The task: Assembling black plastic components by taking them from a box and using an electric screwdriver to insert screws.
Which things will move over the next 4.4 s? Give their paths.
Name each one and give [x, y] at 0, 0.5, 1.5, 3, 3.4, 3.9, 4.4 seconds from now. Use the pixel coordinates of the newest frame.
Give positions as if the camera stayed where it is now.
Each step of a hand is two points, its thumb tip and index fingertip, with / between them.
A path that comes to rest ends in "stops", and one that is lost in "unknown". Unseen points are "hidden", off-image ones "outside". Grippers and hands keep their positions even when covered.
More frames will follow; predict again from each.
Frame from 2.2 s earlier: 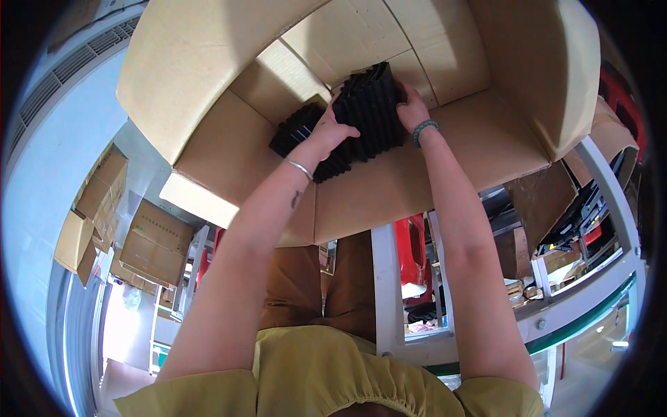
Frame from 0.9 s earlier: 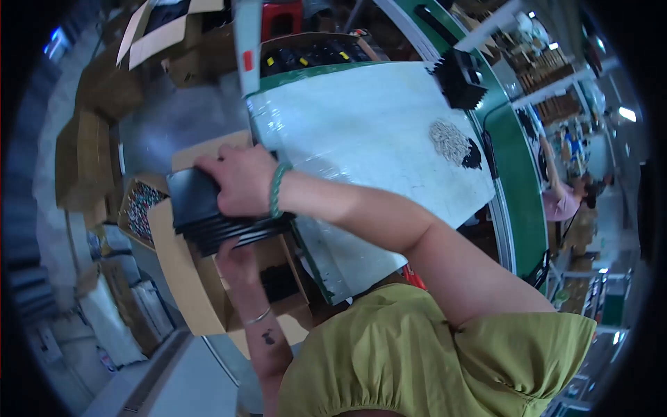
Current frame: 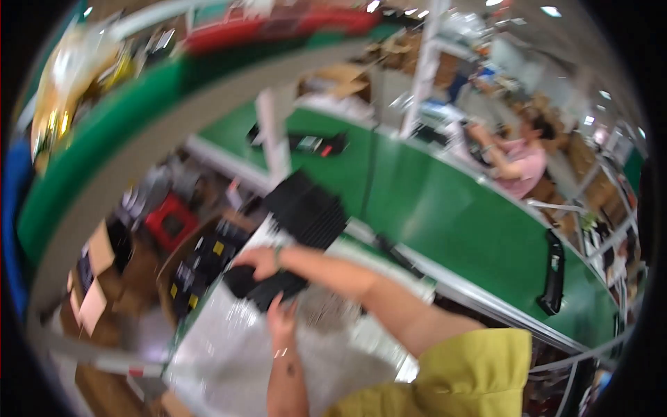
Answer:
stack of black plastic panels: [266, 284] [269, 282] [269, 270] [280, 269] [281, 278] stops
left hand: [287, 298]/[282, 289] [245, 297]/[250, 309] [240, 275]/[223, 274] [259, 276]/[233, 264] [236, 308]/[223, 297] outside outside
right hand: [258, 276]/[236, 268] [263, 276]/[243, 267] [271, 239]/[266, 248] [289, 248]/[288, 252] [306, 262]/[306, 256] [245, 416]/[244, 414] outside

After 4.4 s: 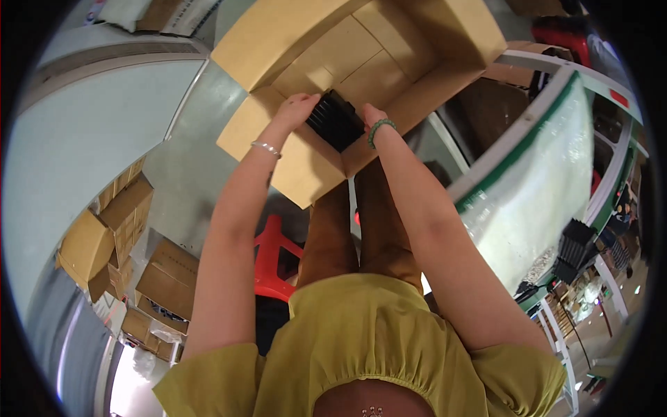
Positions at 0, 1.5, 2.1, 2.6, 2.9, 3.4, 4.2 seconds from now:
stack of black plastic panels: [336, 120] [323, 127] [335, 92] [523, 144] [561, 223] [551, 214] [559, 235]
left hand: [321, 92]/[315, 96] [325, 103]/[319, 106] [326, 81]/[320, 68] [470, 151]/[496, 92] [557, 211]/[565, 192] [553, 209]/[558, 188] [557, 233]/[573, 213]
right hand: [366, 107]/[365, 115] [339, 108]/[339, 125] [360, 81]/[347, 89] [543, 180]/[548, 123] [569, 235]/[563, 206] [557, 219]/[546, 205] [499, 265]/[512, 263]

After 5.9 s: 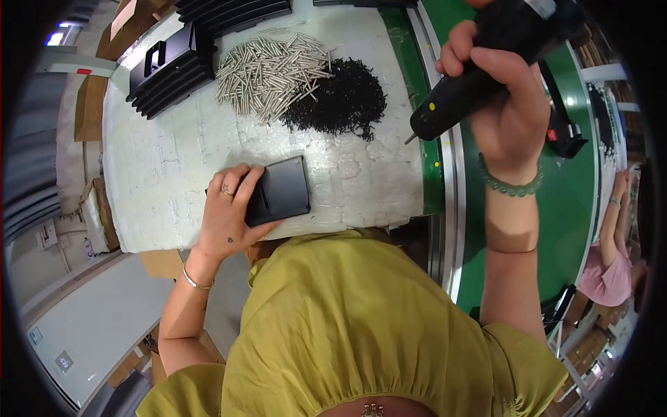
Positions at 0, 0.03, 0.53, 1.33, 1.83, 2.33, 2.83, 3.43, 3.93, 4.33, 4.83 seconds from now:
black electric screwdriver: [492, 60] [493, 51] [280, 54] [220, 96] [212, 115] [192, 194] [332, 160] [320, 152] [310, 161] [194, 215] [178, 215]
silver metal pin: hidden hidden hidden hidden hidden hidden hidden hidden [322, 92] [249, 178] [256, 180]
left hand: [274, 222]/[261, 169] [275, 222]/[262, 170] [293, 227]/[282, 163] [265, 147]/[255, 119] [272, 138]/[265, 131] [281, 154]/[279, 142] [319, 91]/[317, 83] [319, 93]/[318, 86] [313, 94]/[313, 89] [247, 185]/[245, 176] [257, 189]/[252, 184]
right hand: [490, 49]/[464, 16] [492, 45]/[467, 10] [278, 38]/[286, 17] [261, 45]/outside [288, 63]/outside [253, 258]/[299, 174] [402, 166]/[462, 91] [385, 149]/[429, 66] [376, 154]/[418, 72] [253, 242]/[231, 194] [226, 235]/[210, 200]

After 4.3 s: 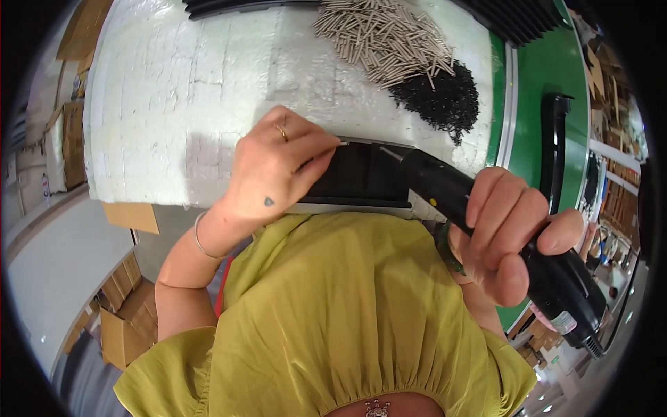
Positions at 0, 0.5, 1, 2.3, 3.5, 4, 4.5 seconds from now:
black electric screwdriver: [505, 235] [471, 222] [460, 209] [503, 117] [544, 203] [558, 206] [545, 192]
silver metal pin: [340, 144] [341, 149] [344, 148] [348, 163] stops
left hand: [327, 150]/[336, 140] [332, 158]/[335, 151] [336, 155]/[336, 151] [343, 140]/[344, 132] [414, 107]/[415, 94] [389, 67]/[387, 56] [316, 81]/[314, 76]
right hand: [511, 261]/[557, 234] [458, 245]/[508, 218] [444, 229]/[494, 195] [488, 96]/[517, 69] [544, 222]/[580, 198] [560, 212]/[596, 188] [553, 202]/[593, 175]

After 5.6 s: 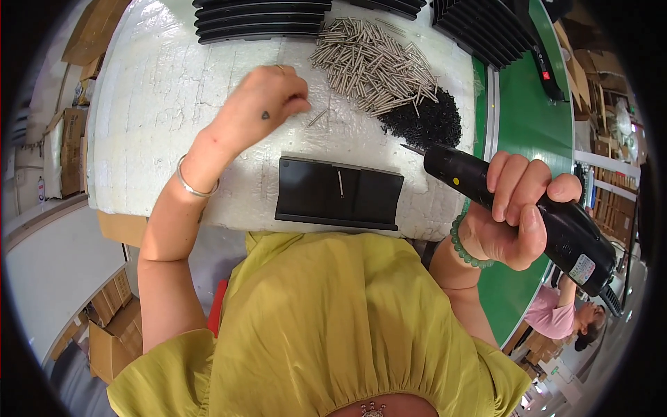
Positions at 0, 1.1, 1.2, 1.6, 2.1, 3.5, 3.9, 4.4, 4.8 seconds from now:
black electric screwdriver: [521, 208] [464, 239] [464, 237] [454, 225] [453, 242] [507, 236] [470, 280] [478, 256] [462, 247]
silver metal pin: hidden [352, 174] [351, 174] [350, 172] [352, 174] [375, 155] [378, 164] [330, 142] [350, 174]
left hand: [306, 103]/[305, 96] [335, 184]/[341, 177] [338, 182]/[340, 176] [339, 181]/[338, 177] [342, 184]/[341, 180] [372, 189]/[378, 175] [355, 193]/[366, 183] [314, 168]/[335, 152] [324, 181]/[334, 173]
right hand: [529, 221]/[565, 187] [451, 265]/[496, 238] [452, 264]/[496, 237] [442, 248]/[482, 221] [442, 287]/[490, 258] [555, 272]/[584, 242] [446, 347]/[495, 320] [482, 294]/[527, 275] [459, 278]/[500, 256]

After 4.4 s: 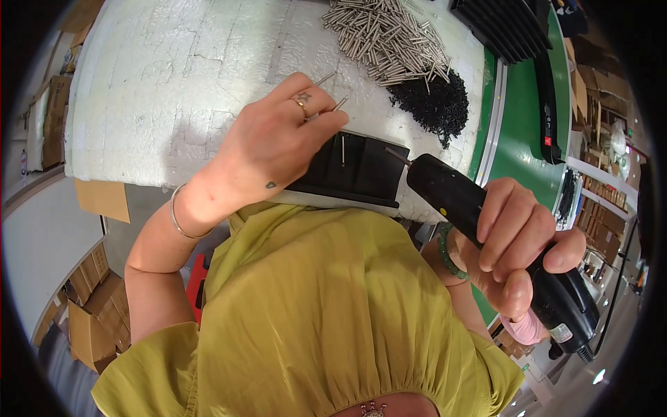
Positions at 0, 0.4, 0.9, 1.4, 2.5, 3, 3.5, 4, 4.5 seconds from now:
single black plastic panel: [344, 169] [344, 169] [344, 169] [344, 169] [348, 164] [362, 196] [376, 163] [365, 163] [363, 160]
black electric screwdriver: [505, 242] [492, 230] [483, 223] [479, 215] [476, 187] [527, 121] [517, 94] [511, 91] [545, 132]
silver metal pin: [339, 105] [355, 143] [355, 141] [351, 143] hidden [291, 123] [291, 123] [291, 123] hidden
left hand: [318, 132]/[344, 116] [325, 148]/[338, 140] [340, 146]/[346, 140] [343, 147]/[340, 143] [344, 157]/[348, 145] [349, 220]/[380, 167] [382, 150]/[393, 129] [353, 200]/[392, 142] [398, 105]/[409, 90]
right hand: [506, 283]/[554, 265] [486, 264]/[534, 243] [460, 260]/[511, 237] [458, 249]/[503, 226] [448, 207]/[494, 180] [518, 101]/[527, 69] [494, 74]/[500, 48] [501, 80]/[506, 52] [570, 142]/[592, 111]

